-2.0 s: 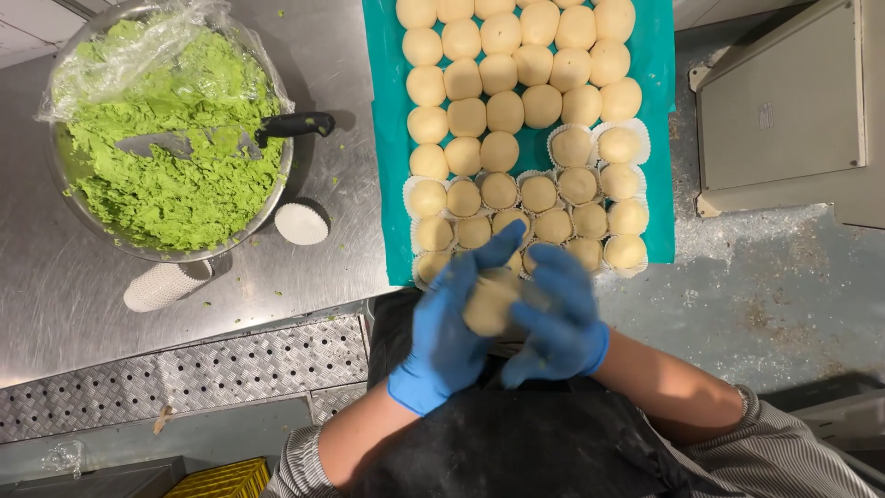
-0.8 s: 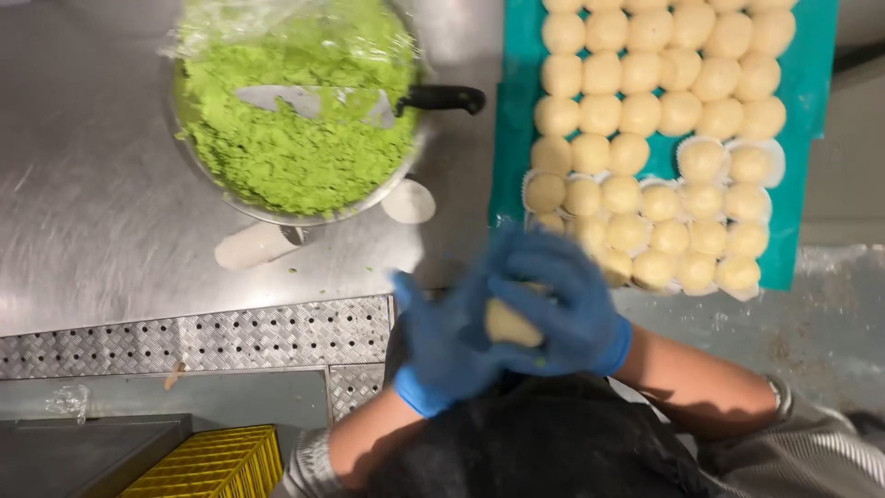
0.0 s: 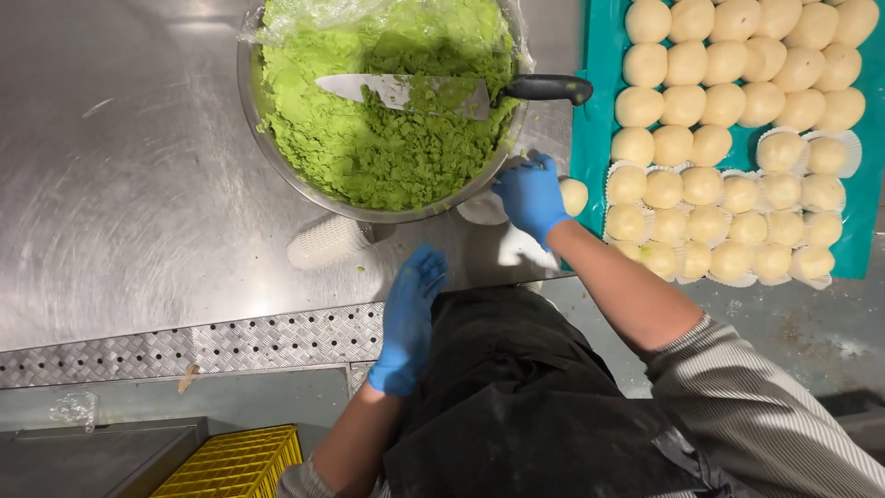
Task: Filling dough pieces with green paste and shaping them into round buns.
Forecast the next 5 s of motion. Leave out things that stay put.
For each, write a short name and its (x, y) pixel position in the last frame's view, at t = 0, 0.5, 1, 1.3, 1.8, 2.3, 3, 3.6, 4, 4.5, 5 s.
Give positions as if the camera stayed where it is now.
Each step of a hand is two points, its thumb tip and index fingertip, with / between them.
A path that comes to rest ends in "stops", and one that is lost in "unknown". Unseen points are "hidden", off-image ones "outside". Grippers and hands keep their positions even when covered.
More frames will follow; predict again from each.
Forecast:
round filled dough bun: (570, 196) (570, 196) (561, 213) (530, 269) (594, 252) (728, 208) hidden hidden hidden (779, 148) (779, 148)
pale dough piece: (711, 144) (711, 144) (711, 144) (711, 144) (711, 144) (711, 144) (711, 144) (711, 144) (728, 168) (775, 205) (663, 259)
white paper baking cup: (481, 208) (468, 239) (449, 254) (502, 249) (593, 242) (725, 208) hidden hidden hidden (779, 142) (779, 142)
left hand: (408, 268)/(425, 247) (471, 244)/(445, 211) (443, 246)/(450, 236) (487, 245)/(496, 215) (564, 224)/(604, 217) (699, 248)/(686, 203) (674, 254)/(668, 234) (695, 254)/(691, 232) (696, 250)/(693, 228) (760, 262)/(741, 207) (659, 262)/(649, 238)
right hand: (496, 188)/(501, 188) (491, 240)/(481, 212) (548, 228)/(560, 207) (549, 265)/(533, 234) (593, 265)/(607, 222) (742, 207)/(736, 177) (753, 156)/(757, 134) (711, 168)/(732, 143) (722, 192)/(739, 159) (796, 185)/(779, 170) (733, 217)/(737, 191)

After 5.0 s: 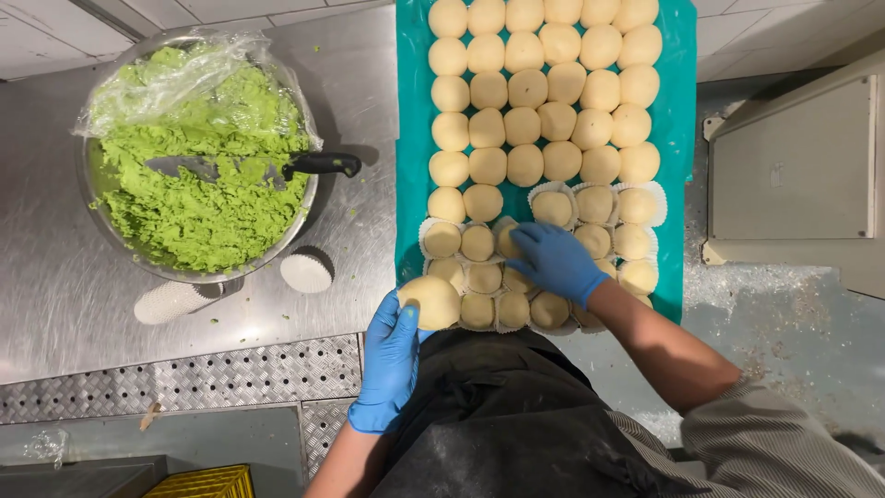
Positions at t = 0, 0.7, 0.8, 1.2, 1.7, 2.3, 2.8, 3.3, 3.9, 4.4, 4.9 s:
pale dough piece: (429, 302) (472, 323) (474, 310) (420, 323) (246, 355) (177, 365) (221, 331) (211, 337) (180, 346) (161, 357) (155, 329)
black-handled knife: (254, 167) (254, 167) (254, 167) (254, 167) (254, 167) (254, 167) (254, 167) (254, 167) (254, 167) (254, 167) (276, 150)
left hand: (415, 306)/(418, 282) (457, 317)/(454, 284) (454, 325)/(447, 289) (395, 342)/(382, 308) (223, 369)/(220, 346) (158, 370)/(166, 344) (204, 344)/(210, 327) (200, 347)/(198, 341) (160, 353)/(172, 338) (143, 369)/(161, 313) (109, 331)/(157, 303)
right hand: (510, 258)/(513, 233) (483, 326)/(476, 281) (486, 312)/(482, 285) (433, 328)/(426, 298) (259, 363)/(244, 325) (198, 368)/(177, 333) (239, 341)/(222, 321) (203, 349)/(201, 315) (187, 351)/(191, 333) (179, 352)/(177, 329) (317, 169)/(330, 142)

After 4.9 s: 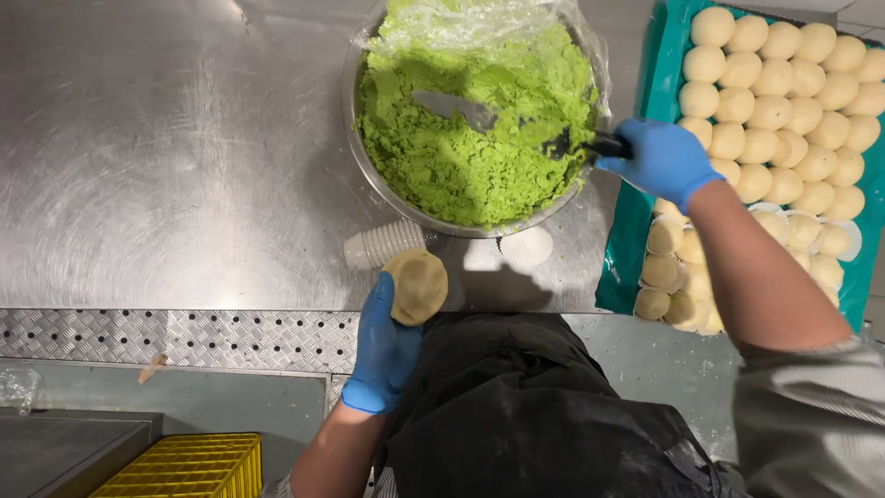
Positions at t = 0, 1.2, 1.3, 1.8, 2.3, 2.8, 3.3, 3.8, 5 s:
pale dough piece: (415, 286) (469, 266) (471, 270) (423, 291) (427, 295) (446, 283) (422, 285) stops
black-handled knife: (536, 131) (542, 144) (543, 157) (543, 170) (518, 178) (502, 171) stops
left hand: (381, 279)/(410, 258) (437, 250)/(472, 240) (438, 254)/(474, 243) (384, 279)/(426, 262) (388, 284)/(424, 270) (421, 273)/(453, 258) (385, 274)/(425, 257) (386, 270)/(431, 256) (384, 267)/(428, 254)
right hand: (602, 165)/(624, 143) (615, 194)/(605, 161) (618, 210)/(599, 175) (616, 205)/(618, 177) (590, 221)/(579, 190) (454, 187)/(432, 163) (490, 203)/(466, 170) (519, 194)/(493, 172) (522, 181)/(488, 161)

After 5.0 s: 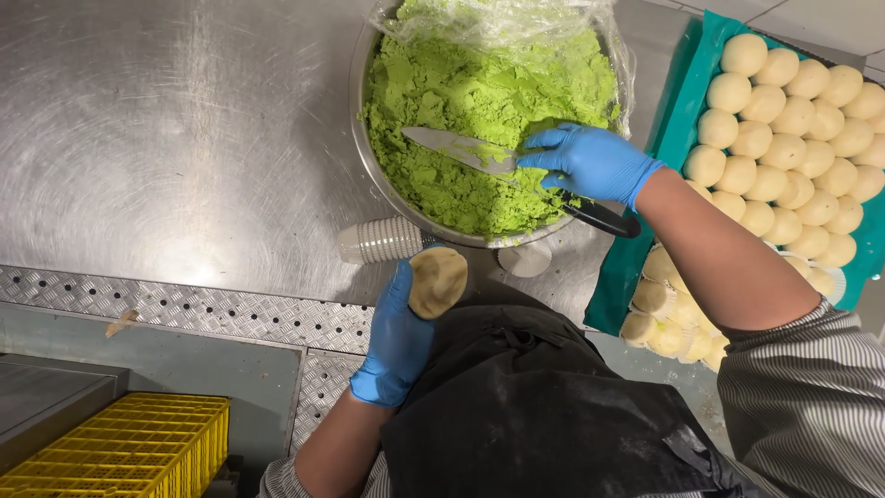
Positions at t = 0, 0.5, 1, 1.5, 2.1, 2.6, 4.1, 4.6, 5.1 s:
pale dough piece: (436, 281) (443, 269) (475, 232) (501, 228) (457, 243) (445, 252) (471, 260) (482, 251) (482, 255)
portion of green paste: hidden (541, 153) (572, 173) (501, 223) (455, 242) (443, 250) (470, 259) (482, 250) (487, 254)
left hand: (398, 265)/(444, 255) (400, 253)/(448, 239) (441, 214)/(479, 199) (464, 211)/(509, 192) (424, 230)/(454, 208) (418, 245)/(443, 223) (437, 245)/(465, 229) (461, 239)/(484, 219) (472, 243)/(487, 218)
right hand: (546, 188)/(513, 163) (542, 198)/(522, 170) (603, 179)/(582, 153) (529, 244)/(518, 215) (592, 185)/(595, 166) (539, 212)/(562, 170) (560, 201)/(554, 173) (554, 224)/(544, 200) (537, 286)/(533, 258)

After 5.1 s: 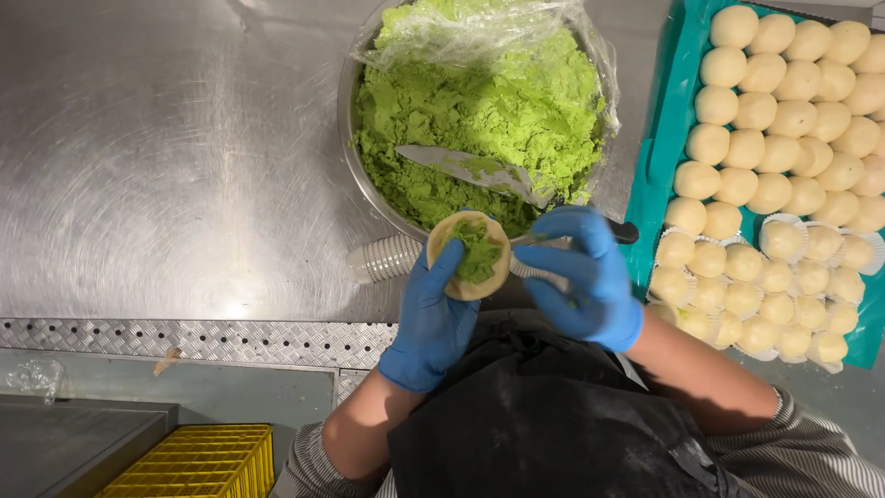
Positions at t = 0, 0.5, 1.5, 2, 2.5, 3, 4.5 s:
pale dough piece: (469, 255) (583, 281) (884, 443) outside outside outside outside
portion of green paste: (474, 253) (585, 277) outside outside outside outside outside
left hand: (456, 243)/(472, 218) (590, 275)/(604, 252) outside outside outside outside outside
right hand: (523, 278)/(512, 250) (618, 315)/(623, 296) outside outside outside outside outside

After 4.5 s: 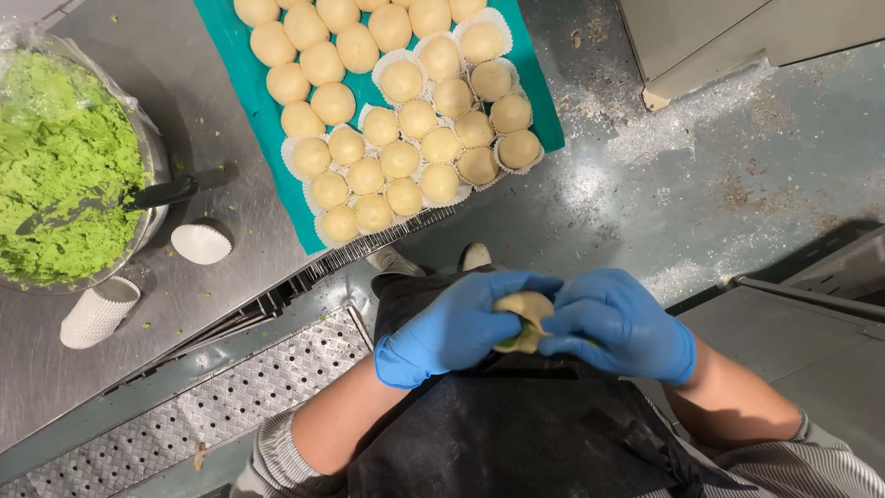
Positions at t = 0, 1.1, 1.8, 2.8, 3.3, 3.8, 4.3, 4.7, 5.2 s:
pale dough piece: (523, 321) (522, 318) (518, 283) (529, 290) (527, 300) (530, 313) (515, 325) (514, 322) (524, 300)
portion of green paste: (514, 333) (518, 326) (514, 276) (523, 288) (527, 295) hidden hidden hidden hidden
left hand: (520, 319)/(554, 281) (518, 314)/(552, 292) (525, 288)/(544, 242) (523, 293)/(553, 256) (517, 304)/(548, 268) (524, 320)/(553, 283) (498, 256)/(581, 238) (444, 227)/(573, 215) (480, 230)/(576, 231)
right hand: (542, 351)/(554, 323) (540, 331)/(527, 283) (543, 290)/(549, 274) (538, 327)/(552, 304) (538, 324)/(556, 299) (529, 360)/(533, 333) (523, 354)/(544, 317) (518, 344)/(538, 314) (517, 335)/(538, 304)

